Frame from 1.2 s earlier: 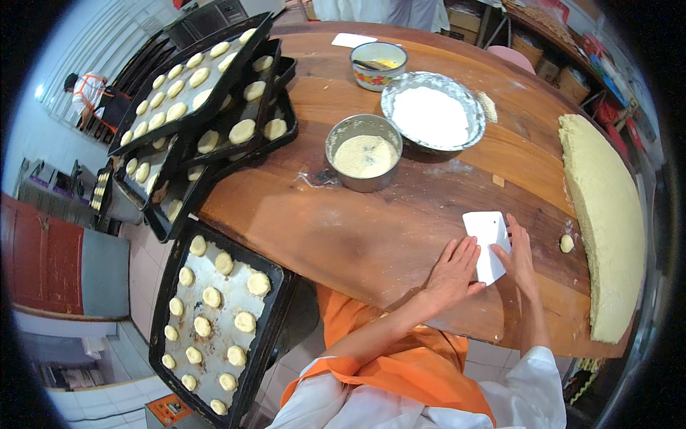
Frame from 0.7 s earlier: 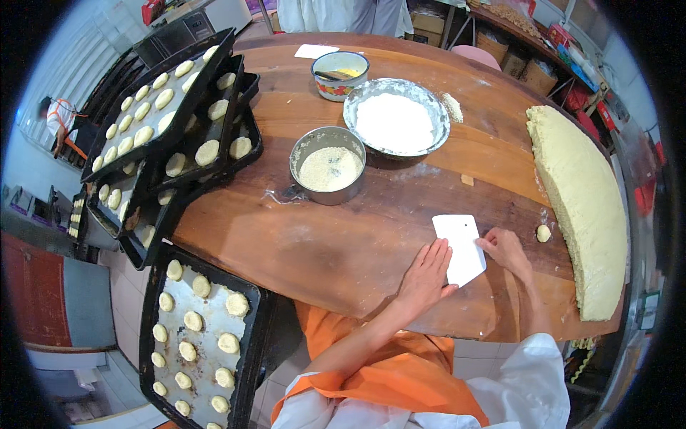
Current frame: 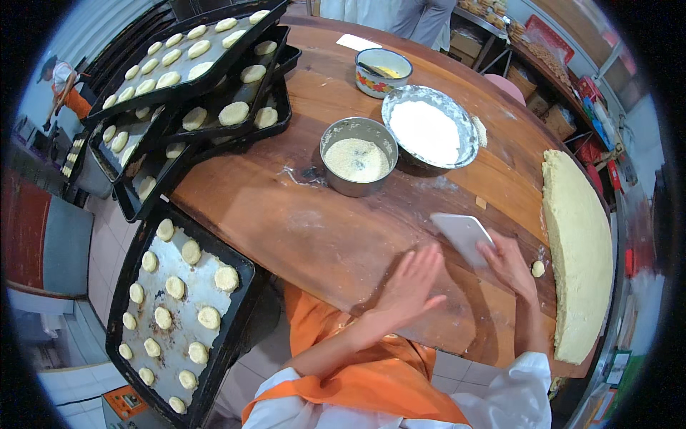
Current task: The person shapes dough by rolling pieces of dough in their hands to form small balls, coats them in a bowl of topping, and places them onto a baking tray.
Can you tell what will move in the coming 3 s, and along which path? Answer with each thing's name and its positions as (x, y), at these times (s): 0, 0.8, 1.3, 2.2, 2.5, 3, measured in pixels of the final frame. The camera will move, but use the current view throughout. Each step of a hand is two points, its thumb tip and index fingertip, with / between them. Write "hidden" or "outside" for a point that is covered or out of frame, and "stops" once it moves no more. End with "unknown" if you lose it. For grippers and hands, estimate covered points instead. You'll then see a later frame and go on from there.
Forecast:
white plastic dough scraper: (464, 238) (402, 288) (472, 272) (478, 255) (509, 241) (498, 231)
left hand: (441, 297)/(431, 254) (388, 307)/(357, 263) (383, 320)/(380, 298) (334, 269)/(350, 268) (391, 220)/(380, 182) (350, 266)/(340, 247)
right hand: (482, 248)/(475, 233) (429, 299)/(418, 280) (483, 279)/(482, 268) (494, 263)/(492, 252) (487, 267)/(492, 245) (433, 304)/(433, 276)

